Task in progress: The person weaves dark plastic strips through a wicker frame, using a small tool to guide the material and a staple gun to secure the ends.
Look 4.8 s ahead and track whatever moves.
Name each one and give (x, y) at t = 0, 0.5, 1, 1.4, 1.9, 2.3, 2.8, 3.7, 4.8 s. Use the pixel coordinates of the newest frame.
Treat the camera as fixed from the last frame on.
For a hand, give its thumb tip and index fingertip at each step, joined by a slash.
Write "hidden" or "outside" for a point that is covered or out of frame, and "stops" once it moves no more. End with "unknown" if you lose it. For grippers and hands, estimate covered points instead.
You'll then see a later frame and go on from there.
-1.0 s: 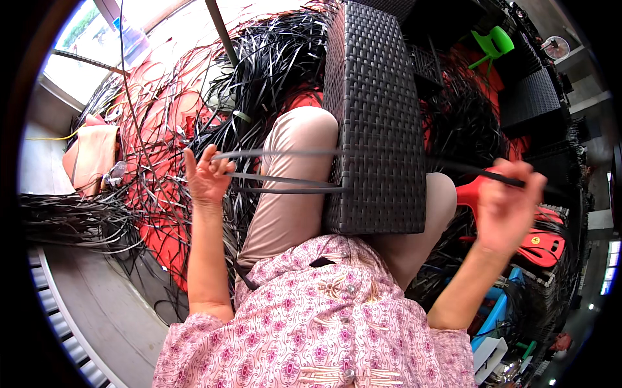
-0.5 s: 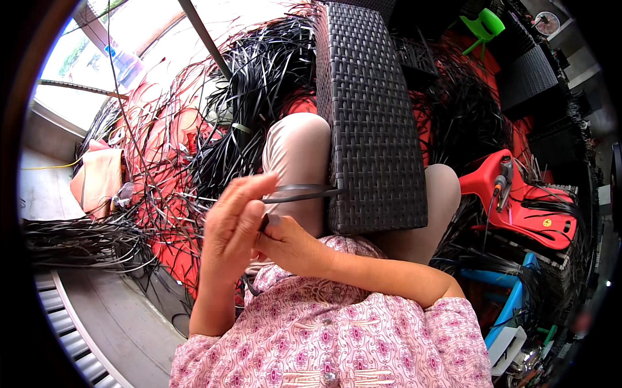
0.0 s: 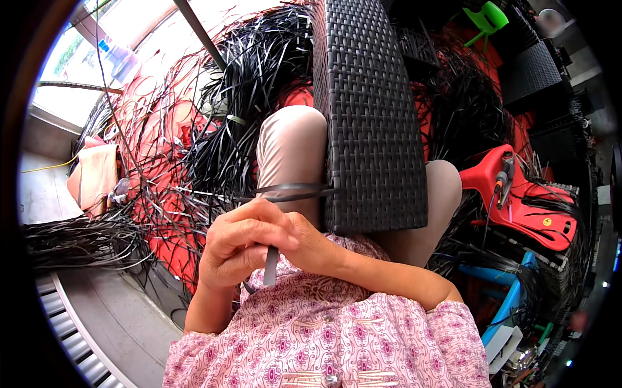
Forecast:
dark plastic weaving strip: (277, 188) (269, 183) (289, 178) (277, 178) (283, 180) (287, 178) (334, 188) (293, 160) (301, 139)
black woven wicker frame: (372, 121) (365, 117) (364, 124) (371, 127) (377, 129) (378, 131) stops
left hand: (275, 259)/(291, 233) (245, 180)/(260, 186) (278, 187)/(275, 183) (324, 191)/(309, 198) (334, 194)/(319, 205) (329, 192)/(313, 204) (330, 188)/(315, 201) (338, 186)/(322, 194) (343, 181)/(322, 193)
right hand: (256, 237)/(253, 243) (324, 199)/(324, 182) (370, 178)/(370, 162) (370, 193)/(370, 183) (373, 193)/(373, 182) (374, 190)/(375, 181) stops

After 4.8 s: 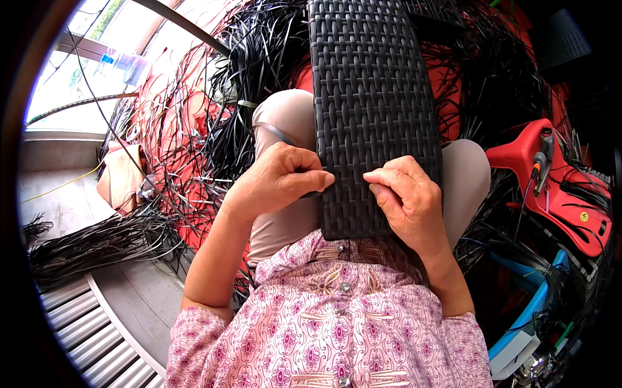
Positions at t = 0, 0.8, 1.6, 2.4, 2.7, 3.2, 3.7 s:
dark plastic weaving strip: (279, 134) (264, 139) (296, 202) (298, 202) (308, 197) (319, 189) (272, 185)
left hand: (332, 178)/(309, 193) (330, 177)/(310, 190) (324, 170)/(314, 184) (326, 174)/(315, 191) (330, 176)/(319, 191) (312, 190)/(296, 200) (318, 198)/(305, 207)
right hand: (375, 184)/(373, 176) (361, 196)/(354, 179) (367, 184)/(368, 176) (364, 183)/(368, 179) (364, 189)/(366, 184) stops

